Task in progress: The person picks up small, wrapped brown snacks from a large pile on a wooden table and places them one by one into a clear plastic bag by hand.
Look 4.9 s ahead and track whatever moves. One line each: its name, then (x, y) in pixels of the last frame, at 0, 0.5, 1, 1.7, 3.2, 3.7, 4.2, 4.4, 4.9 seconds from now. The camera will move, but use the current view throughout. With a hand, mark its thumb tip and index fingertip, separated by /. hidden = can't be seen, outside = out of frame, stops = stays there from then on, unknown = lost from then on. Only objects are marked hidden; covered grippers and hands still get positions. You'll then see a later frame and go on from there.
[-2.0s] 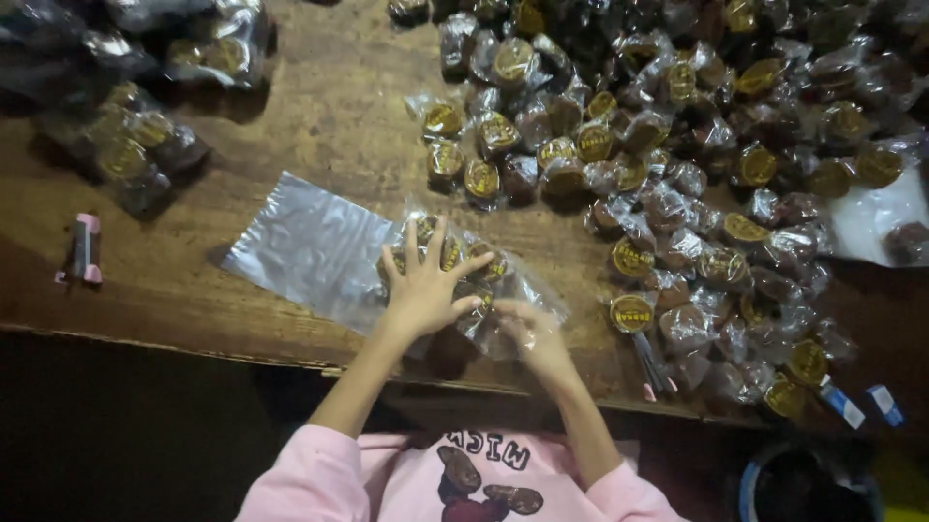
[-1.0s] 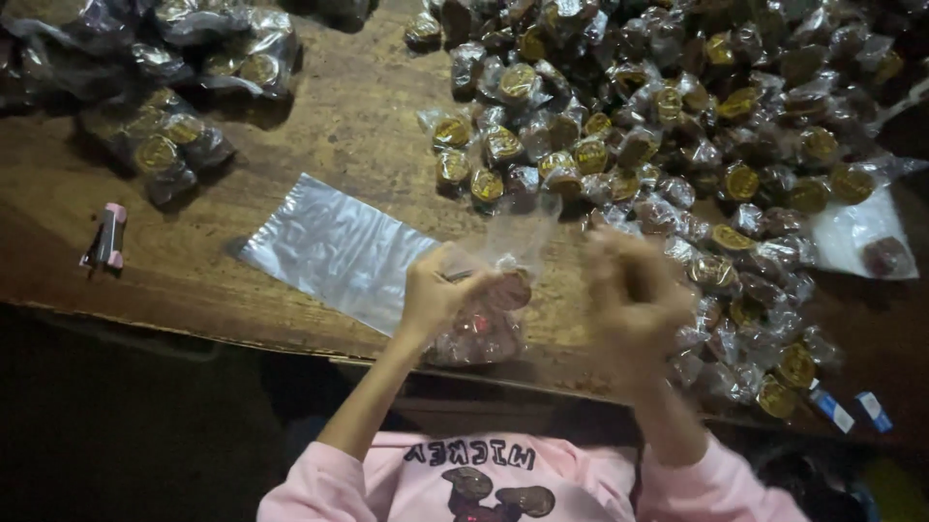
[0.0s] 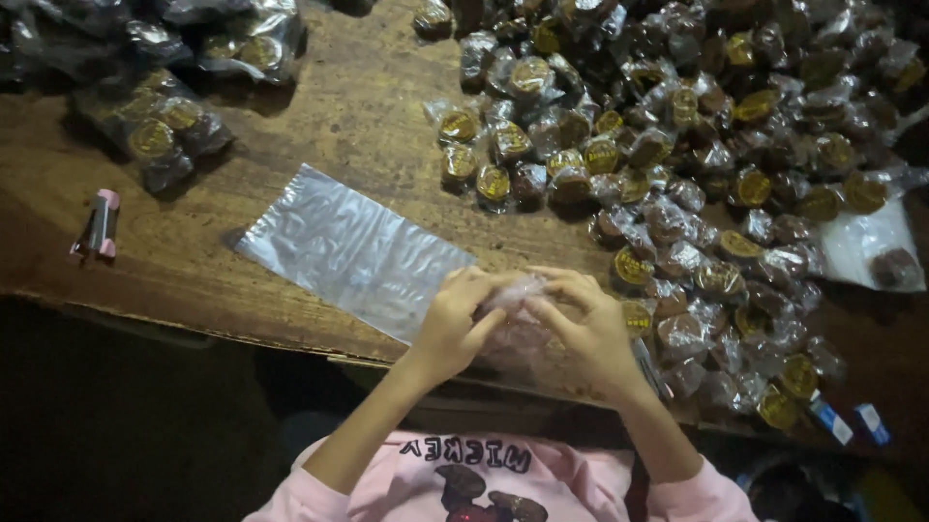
clear plastic bag filled with snacks: (515, 331) (514, 339) (502, 336) (503, 329) (520, 342) (523, 326) (268, 19) (249, 46) (249, 46)
small pink-tipped stapler: (650, 370) (650, 370) (650, 370) (616, 338) (525, 213) (612, 334) (605, 331) (599, 338) (646, 389)
clear plastic bag: (353, 249) (353, 249) (353, 249) (353, 249) (353, 249) (353, 249) (353, 249) (353, 249) (362, 231)
left hand: (510, 309)/(512, 285) (513, 313)/(505, 298) (505, 278)/(498, 276) (484, 269)/(482, 276) (509, 273)/(480, 248) (548, 311)/(483, 276) outside (469, 247)/(465, 246) (448, 296)/(437, 296)
right hand: (528, 303)/(537, 296) (525, 290)/(529, 327) (496, 287)/(497, 312) (622, 320)/(611, 307) (512, 201)/(510, 238) (597, 321)/(608, 324) (589, 325)/(600, 333) (583, 333)/(601, 337) (705, 342)/(738, 343)

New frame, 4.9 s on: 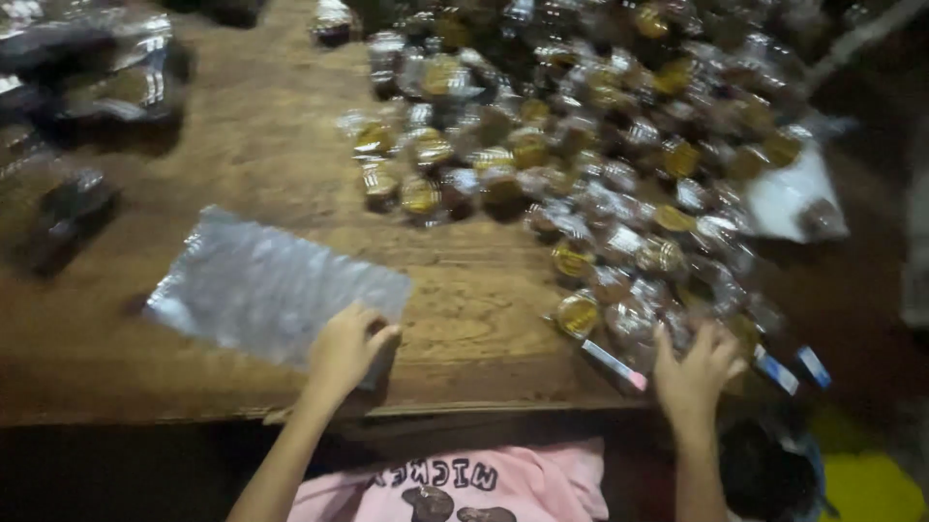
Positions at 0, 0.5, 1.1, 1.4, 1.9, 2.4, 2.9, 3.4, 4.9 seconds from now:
clear plastic bag: (279, 293) (317, 292) (315, 297) (302, 306) (300, 310) (301, 325) (296, 317) (237, 248) (366, 320)
wrapped brown snack with gold label: (578, 313) (578, 313) (578, 313) (578, 313) (578, 313) (501, 299) (443, 366) (395, 398) (412, 354)
wrapped brown snack with gold label: (572, 261) (507, 251) (481, 238) stops
left hand: (397, 329)/(387, 330) (400, 345)/(374, 334) (375, 332)/(366, 332) (345, 305)/(349, 322) (358, 305)/(359, 297) (353, 311)/(358, 304) (374, 314)/(376, 315) (199, 237)/(207, 236) (447, 370)/(426, 332)
right hand: (660, 332)/(691, 327) (544, 253)/(588, 252) (635, 302)/(678, 312) (575, 269)/(615, 250) (545, 328)/(559, 331) (493, 291)/(526, 276) (462, 368)/(453, 335) (424, 403)/(409, 386) (485, 288)/(500, 308)

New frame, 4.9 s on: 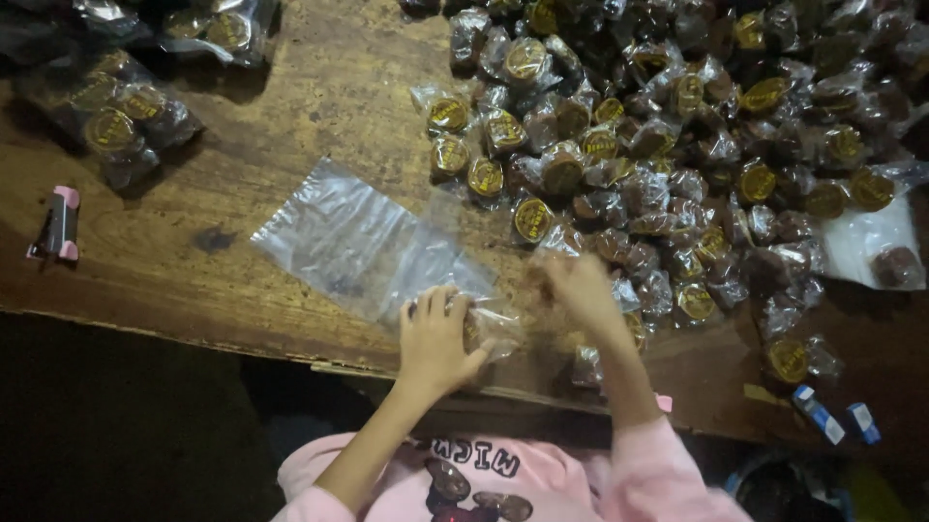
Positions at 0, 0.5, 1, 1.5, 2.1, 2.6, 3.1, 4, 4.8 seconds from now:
clear plastic bag: (443, 283) (416, 285) (419, 272) (420, 281) (446, 276) (443, 271) (445, 261) (441, 261) (479, 314)
wrapped brown snack with gold label: (476, 325) (433, 323) hidden hidden (417, 292) (416, 291) (424, 262) stops
wrapped brown snack with gold label: (533, 220) (559, 241) (536, 302) (485, 308) (459, 283) (462, 282) (466, 248) stops
wrapped brown snack with gold label: (621, 293) (621, 293) (621, 293) (621, 293) (620, 288) (634, 273) (576, 295) (468, 305) (465, 287)
left hand: (485, 348)/(469, 307) (447, 335)/(434, 288) (438, 318)/(453, 283) (492, 339)/(491, 296) (454, 335)/(468, 296) (456, 346)/(468, 288) (462, 322)/(472, 262) (459, 348)/(432, 321) (502, 443)/(502, 445)
right hand: (536, 273)/(546, 296) (546, 237)/(575, 246) (526, 325)/(552, 283) (494, 322)/(492, 297) (569, 304)/(599, 290) (608, 283)/(638, 257) (552, 312)/(573, 279) (465, 310)/(490, 276) (433, 316)/(469, 260)

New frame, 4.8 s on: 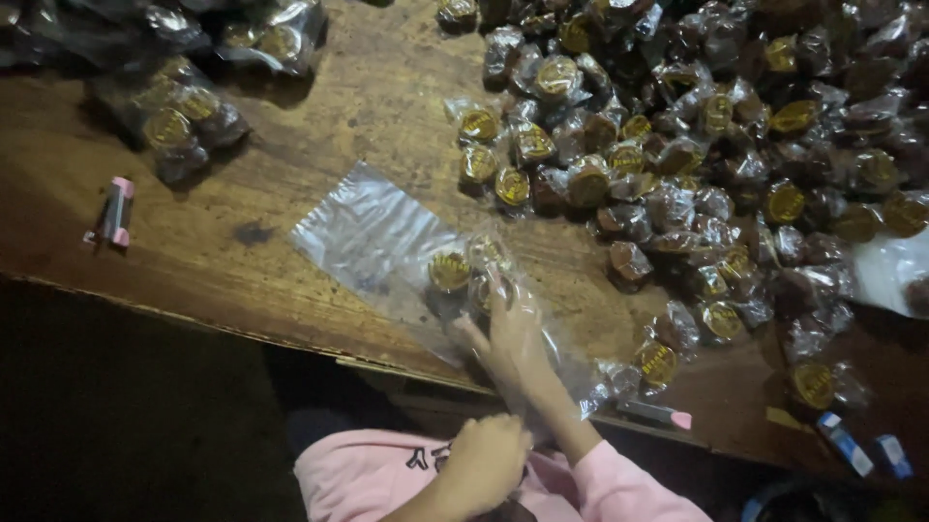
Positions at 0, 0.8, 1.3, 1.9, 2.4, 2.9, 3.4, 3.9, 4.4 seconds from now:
clear plastic bag: (501, 319) (500, 304) (476, 279) (477, 281) (482, 288) (479, 286) (483, 302) (485, 304) (491, 309)
wrapped brown snack with gold label: (449, 270) (451, 268) (437, 239) (437, 239) (437, 239) (437, 239) (437, 239) (433, 250) (436, 244)
wrapped brown snack with gold label: (486, 254) (485, 244) (479, 226) stops
wrapped brown snack with gold label: (491, 290) (498, 280) (477, 259) (477, 259) (477, 259) (477, 259) (477, 259) (475, 274) (475, 269)
wrapped brown snack with gold label: (655, 362) (655, 362) (681, 327) (654, 322) (633, 379) (503, 322) (474, 313) hidden hidden
wrapped brown snack with gold label: (629, 262) (629, 262) (629, 262) (629, 262) (629, 262) (629, 262) (629, 262) (629, 262) (672, 256)
left hand: (518, 448)/(517, 450) (516, 309)/(505, 252) (528, 345)/(508, 306) (507, 379)/(518, 339) (521, 354)/(518, 344) (519, 387)/(512, 389) (498, 425)/(498, 421) (476, 310)/(487, 271) (481, 306)/(488, 270)
right hand: (456, 317)/(493, 266) (516, 347)/(531, 300) (670, 332)/(685, 341) (631, 335)/(670, 315) (639, 395)/(619, 345) (507, 307)/(491, 315) (480, 339)/(474, 308) (490, 389)/(487, 380) (643, 241)/(675, 257)

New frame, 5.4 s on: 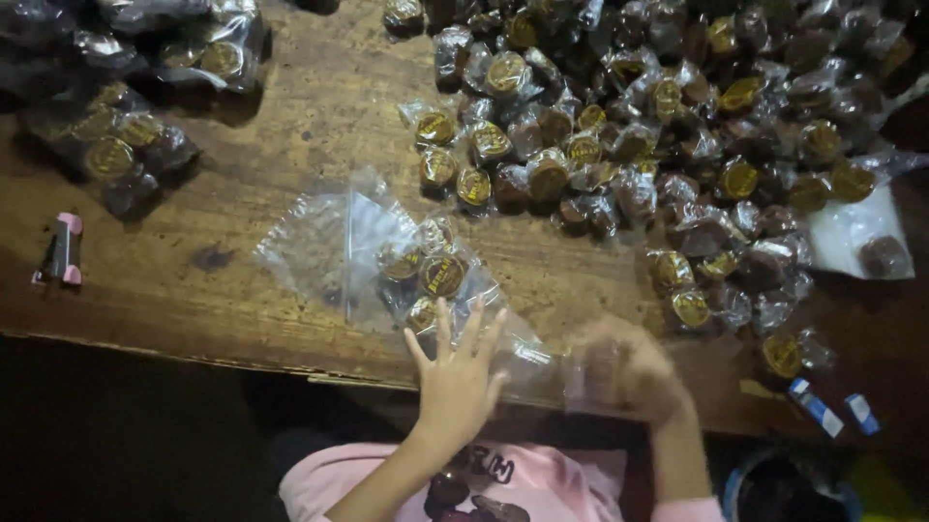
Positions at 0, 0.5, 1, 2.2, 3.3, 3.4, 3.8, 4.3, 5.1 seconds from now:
clear plastic bag: (457, 304) (466, 308) (474, 303) (466, 298) (489, 307) (490, 316) (499, 354) (532, 353) (525, 349)
wrapped brown snack with gold label: (424, 315) (464, 318) (470, 308) hidden hidden hidden hidden hidden hidden
wrapped brown snack with gold label: (595, 365) (503, 305) (502, 278) hidden hidden hidden hidden hidden hidden
left hand: (506, 375)/(504, 311) (546, 359)/(566, 312) (539, 356)/(548, 333) (482, 314)/(487, 271) (488, 273)/(476, 275) (482, 259)/(492, 260) (528, 326)/(511, 318) (526, 335)/(525, 327) (535, 320)/(523, 312)
right hand: (602, 348)/(584, 349) (534, 318)/(544, 303) (516, 300)/(527, 282) (500, 333)/(495, 300) (586, 292)/(572, 284) (504, 323)/(541, 262) (499, 388)/(490, 379) (541, 345)/(549, 317) (539, 337)/(540, 319)

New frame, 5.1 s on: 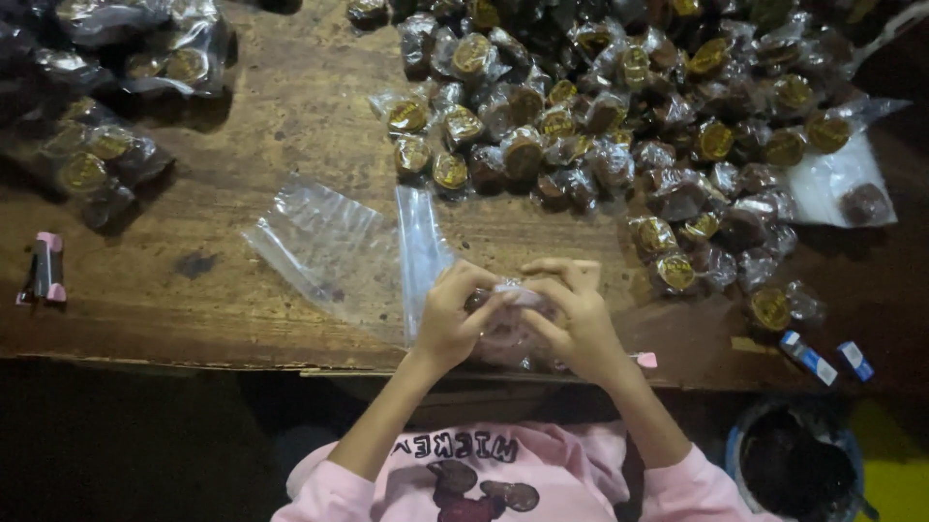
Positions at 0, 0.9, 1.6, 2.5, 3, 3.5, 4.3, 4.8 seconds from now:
small pink-tipped stapler: (633, 360) (611, 367) (550, 222) (567, 231) (657, 296) (626, 302) stops
clear plastic bag: (508, 326) (480, 314) (497, 314) (504, 310) outside outside hidden hidden
clear plastic bag: (356, 258) (356, 258) (356, 258) (356, 258) (356, 258) (358, 256) (341, 255) (335, 262)
left hand: (513, 295)/(501, 288) (472, 270)/(471, 261) (482, 268)/(477, 256) (524, 319)/(452, 272) (357, 142)/(293, 88) (382, 268)/(372, 261) (269, 281)/(255, 280) (404, 297)/(395, 263)
right hand: (519, 312)/(518, 294) (608, 377)/(614, 359) (536, 197)/(518, 225) (603, 199)/(555, 220) (643, 290)/(654, 307) (564, 264)/(582, 257) (397, 311)/(401, 277) (405, 235)/(409, 231)

